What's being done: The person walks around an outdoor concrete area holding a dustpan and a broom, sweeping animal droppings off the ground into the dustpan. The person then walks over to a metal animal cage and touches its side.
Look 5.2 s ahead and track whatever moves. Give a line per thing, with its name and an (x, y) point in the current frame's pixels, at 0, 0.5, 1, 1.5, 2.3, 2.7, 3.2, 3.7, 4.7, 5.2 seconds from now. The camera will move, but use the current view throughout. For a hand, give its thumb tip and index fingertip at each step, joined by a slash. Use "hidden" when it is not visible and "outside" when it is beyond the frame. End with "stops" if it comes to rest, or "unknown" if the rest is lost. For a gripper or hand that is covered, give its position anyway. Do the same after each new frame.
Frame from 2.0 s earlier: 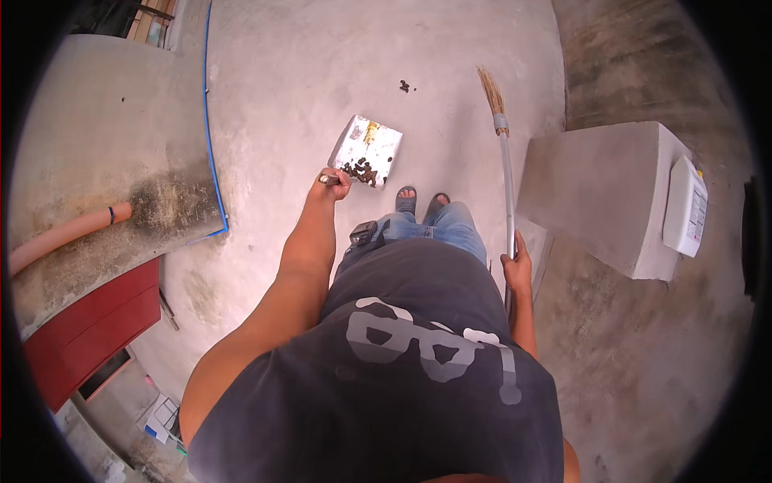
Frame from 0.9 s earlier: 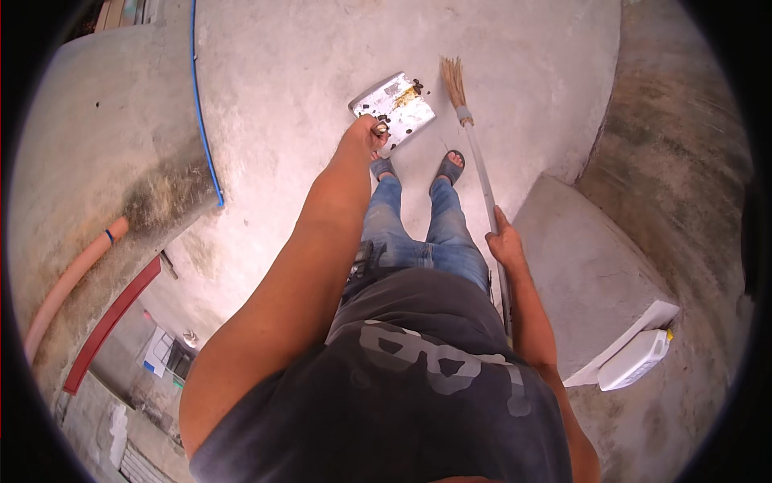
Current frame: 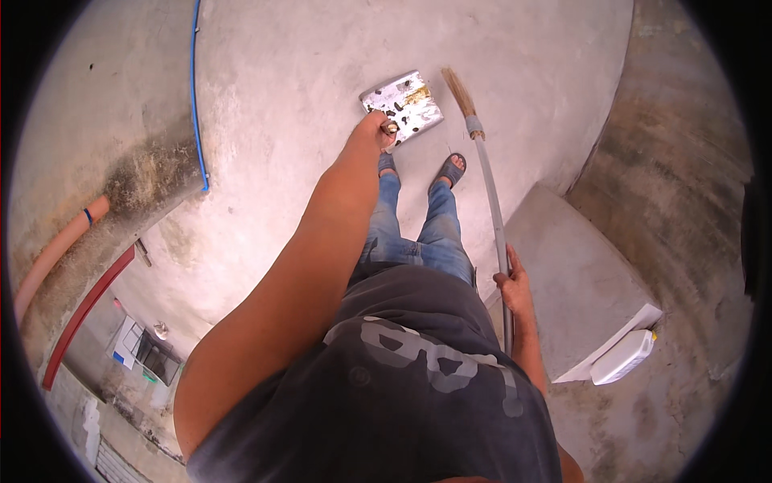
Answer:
long-handled metal dustpan: (402, 109) (399, 111) (366, 110) (351, 104) (306, 95) (270, 31) outside hidden hidden hidden
stick broom with gray handle: (487, 169) (440, 180) (499, 146) (454, 135) (511, 1) outside hidden hidden hidden hidden
left hand: (390, 120)/(389, 125) (383, 122)/(382, 126) (363, 132)/(363, 132) (333, 131)/(331, 136) (284, 135)/(281, 139) (246, 63)/(240, 68) outside unknown
right hand: (500, 277)/(508, 248) (474, 287)/(479, 254) (498, 235)/(511, 208) (485, 266)/(498, 229) (534, 102)/(538, 79) outside unknown

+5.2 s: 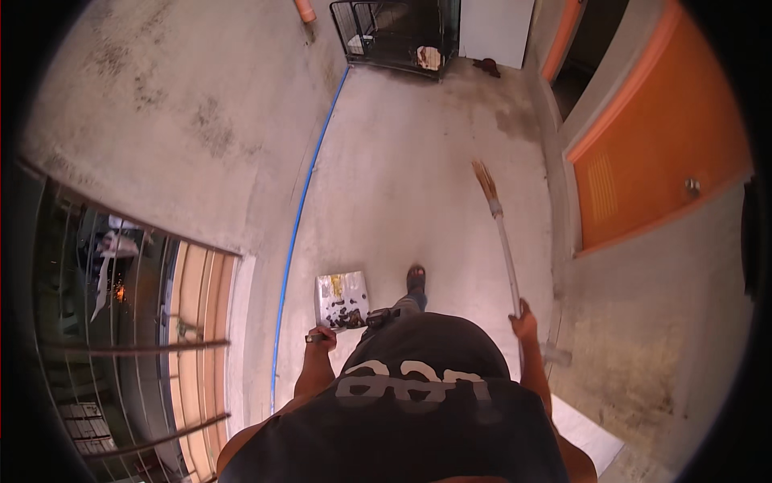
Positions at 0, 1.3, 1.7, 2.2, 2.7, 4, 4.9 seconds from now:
long-handled metal dustpan: (343, 302) (379, 141) (379, 109) (369, 87) (375, 78) stops
stick broom with gray handle: (503, 235) (501, 111) (505, 106) (515, 76) (496, 56) (488, 53) (478, 59)
left hand: (322, 323)/(317, 328) (370, 115)/(368, 115) (372, 83)/(371, 83) (365, 59)/(364, 59) (372, 51)/(372, 51) outside outside
right hand: (509, 318)/(522, 299) (517, 137)/(522, 139) (519, 131)/(524, 137) (527, 79)/(533, 83) (504, 54)/(511, 59) (490, 52)/(496, 56) (485, 68)/(490, 74)

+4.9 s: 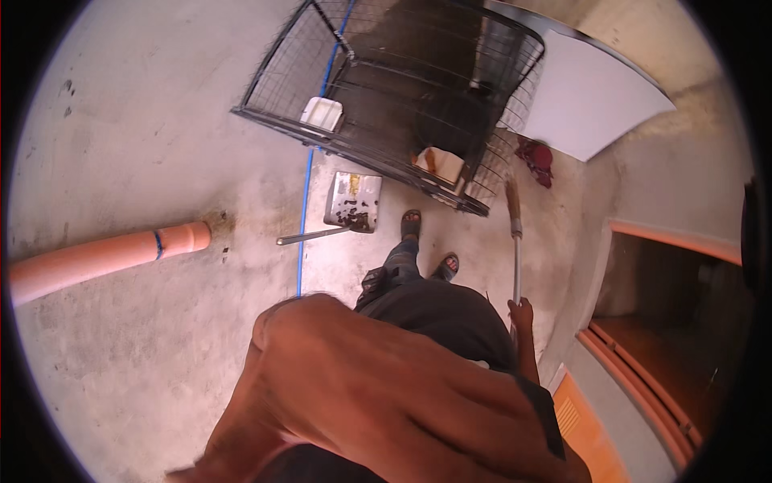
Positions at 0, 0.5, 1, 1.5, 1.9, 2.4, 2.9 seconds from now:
stick broom with gray handle: (516, 244) (515, 254) (516, 283) (511, 283) (510, 272) (507, 269) (499, 283)
left hand: (246, 482)/outside outside (409, 168)/(409, 148) (436, 181)/(428, 152) (423, 179)/(429, 154) (369, 184)/(366, 175) (306, 230)/(307, 238)
right hand: (510, 303)/(516, 302) (507, 311)/(510, 311) (492, 336)/(496, 340) (486, 344)/(493, 345) (484, 335)/(492, 334) (491, 334)/(499, 330) (485, 346)/(495, 344)

